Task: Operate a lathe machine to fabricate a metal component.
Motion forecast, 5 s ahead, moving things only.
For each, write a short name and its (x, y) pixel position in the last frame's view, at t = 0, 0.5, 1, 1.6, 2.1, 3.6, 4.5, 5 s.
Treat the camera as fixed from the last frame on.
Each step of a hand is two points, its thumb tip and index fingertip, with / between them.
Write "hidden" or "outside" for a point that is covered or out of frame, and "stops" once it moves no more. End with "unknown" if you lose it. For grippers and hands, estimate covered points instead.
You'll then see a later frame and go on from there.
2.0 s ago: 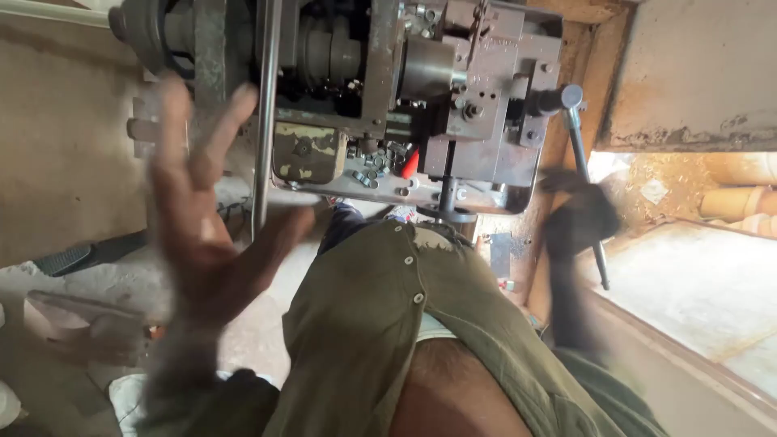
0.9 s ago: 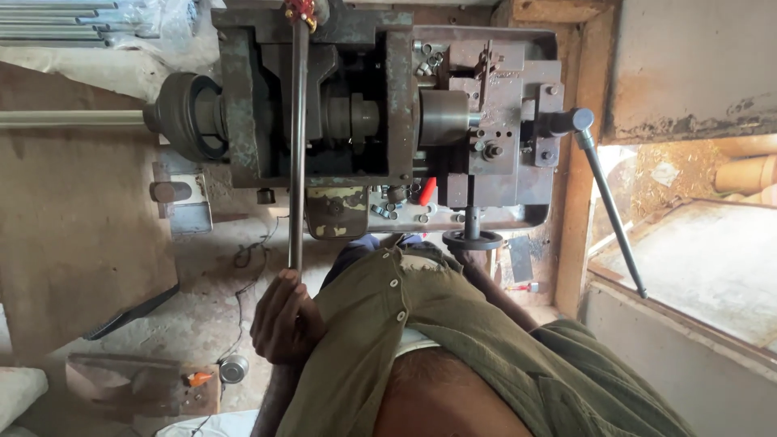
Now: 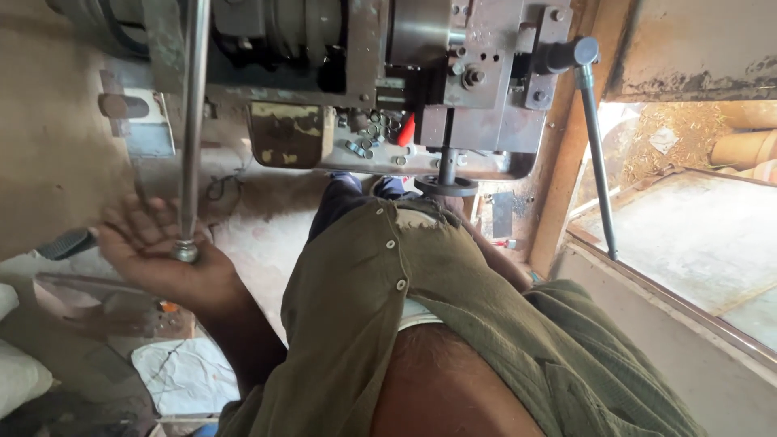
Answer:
long steel collet lever: (193, 109) (158, 112) (184, 101) (201, 96) (194, 101) (185, 96) stops
round black lathe handwheel: (446, 186) (442, 195) (455, 205) (464, 207) stops
left hand: (99, 234)/(123, 213) (68, 242)/(46, 213) (93, 252)/(58, 236) (106, 261)/(70, 256) (61, 289)/(71, 273) (47, 277)/(83, 254) (45, 276)/(78, 255) (42, 271)/(79, 263)
right hand: (477, 265)/(480, 257) (488, 266)/(490, 257) (487, 241)/(489, 232) (430, 210)/(432, 203) (435, 218)/(436, 211) (517, 212)/(485, 215) (526, 209)/(491, 224) (477, 215)/(459, 223)

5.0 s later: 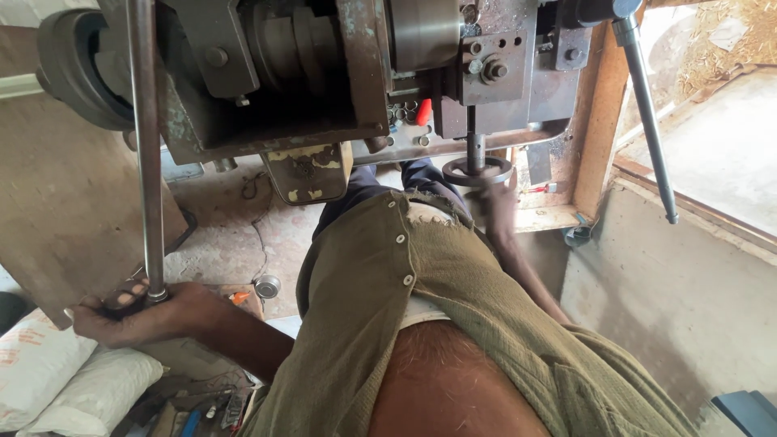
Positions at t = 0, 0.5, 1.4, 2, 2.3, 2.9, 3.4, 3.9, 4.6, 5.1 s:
left hand: (74, 319)/(104, 303) (74, 319)/(99, 301) (74, 323)/(76, 293) (74, 323)/(90, 295) (85, 315)/(81, 295) (79, 319)/(88, 296) (156, 278)/(105, 309) (78, 321)/(67, 296) (80, 318)/(85, 290) (70, 320)/(88, 295)
right hand: (489, 175)/(472, 184) (465, 195)/(456, 193) (470, 178)/(464, 173) (530, 164)/(498, 183) (532, 162)/(493, 179) (455, 174)/(451, 178) (457, 170)/(450, 170) (477, 178)/(473, 165) (527, 161)/(490, 178) (498, 167)/(477, 183)

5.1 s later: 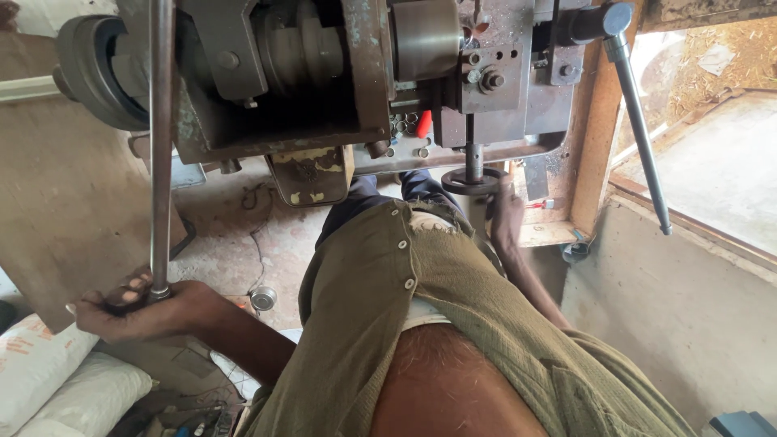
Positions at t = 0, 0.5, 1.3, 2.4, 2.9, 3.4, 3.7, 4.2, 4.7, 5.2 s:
left hand: (78, 316)/(97, 293) (79, 314)/(105, 294) (76, 310)/(103, 297) (95, 304)/(100, 288) (102, 294)/(85, 284) (89, 296)/(78, 289) (98, 297)/(76, 289) (86, 314)/(92, 282) (109, 286)/(61, 307) (116, 282)/(74, 298)
right hand: (500, 179)/(479, 194) (475, 200)/(466, 206) (480, 185)/(473, 180) (520, 172)/(490, 191) (489, 203)/(474, 208) (459, 208)/(462, 184) (483, 180)/(475, 179) (533, 169)/(498, 181) (534, 166)/(495, 181) (488, 183)/(478, 190)

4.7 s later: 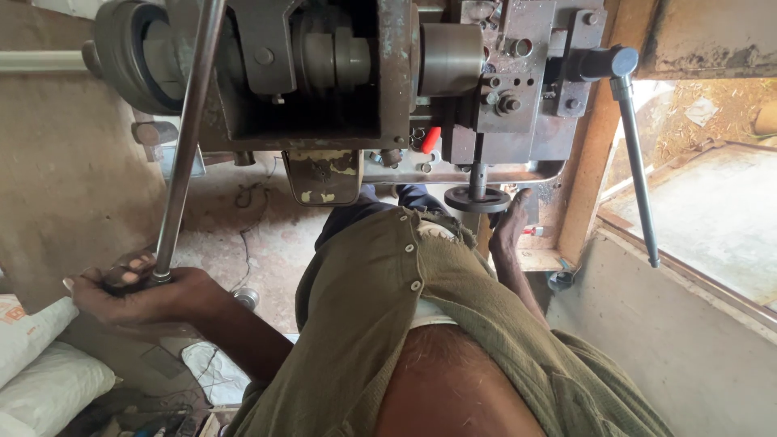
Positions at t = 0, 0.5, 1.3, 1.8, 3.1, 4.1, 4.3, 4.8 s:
left hand: (120, 266)/(73, 282) (123, 264)/(81, 275) (101, 282)/(87, 269) (117, 268)/(75, 276) (129, 267)/(95, 271) (75, 294)/(93, 271) stops
right hand: (532, 195)/(493, 205) (486, 207)/(475, 213) (486, 212)/(481, 201) (521, 200)/(491, 205) (459, 226)/(450, 214) (483, 209)/(471, 218) (525, 201)/(491, 208) (526, 196)/(493, 214)

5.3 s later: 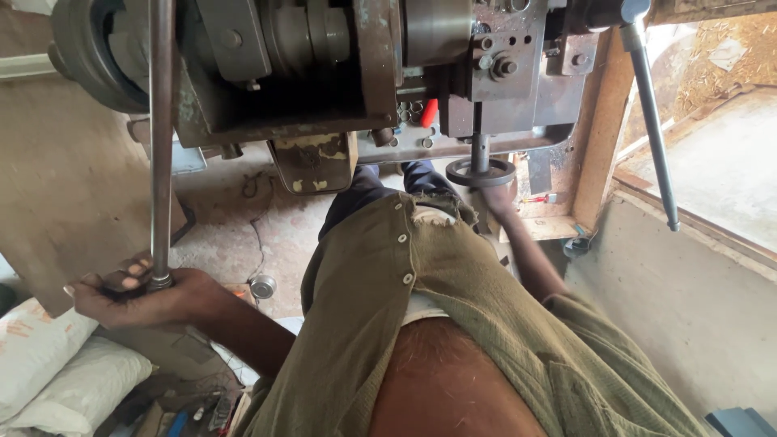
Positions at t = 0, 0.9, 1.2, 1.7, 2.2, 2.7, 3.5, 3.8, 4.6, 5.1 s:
left hand: (83, 301)/(91, 274) (88, 305)/(88, 277) (84, 308)/(88, 279) (81, 304)/(95, 280) (89, 303)/(96, 278) (113, 284)/(96, 273) (87, 309)/(88, 283) (82, 305)/(98, 284) (101, 301)/(86, 284) (103, 294)/(89, 281)
right hand: (477, 178)/(471, 178) (491, 182)/(483, 174) (486, 181)/(472, 181) (542, 163)/(502, 178) (514, 165)/(491, 175) (482, 191)/(475, 194) (476, 182)/(472, 181) (507, 180)/(486, 193) (537, 165)/(506, 188) (493, 184)/(483, 185)

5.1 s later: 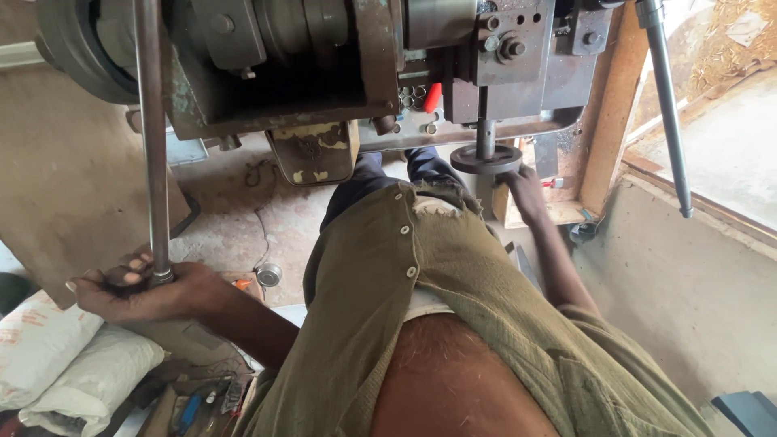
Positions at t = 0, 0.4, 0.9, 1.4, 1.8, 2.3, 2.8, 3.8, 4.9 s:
long steel collet lever: (153, 114) (170, 116) (151, 111) (155, 112) (151, 110) (159, 113) (155, 110) (156, 111) (150, 114)
left hand: (106, 284)/(91, 271) (103, 292)/(86, 274) (94, 296)/(86, 274) (95, 299)/(93, 271) (98, 294)/(92, 271) (103, 285)/(95, 271) (140, 257)/(97, 277) (88, 296)/(100, 275) (87, 298)/(93, 273)
right hand: (502, 169)/(491, 170) (476, 160)/(469, 155) (485, 168)/(480, 155) (547, 151)/(510, 161) (552, 146)/(509, 159) (474, 163)/(471, 168) (451, 171)/(456, 164) (529, 156)/(499, 162) (459, 165)/(457, 163)

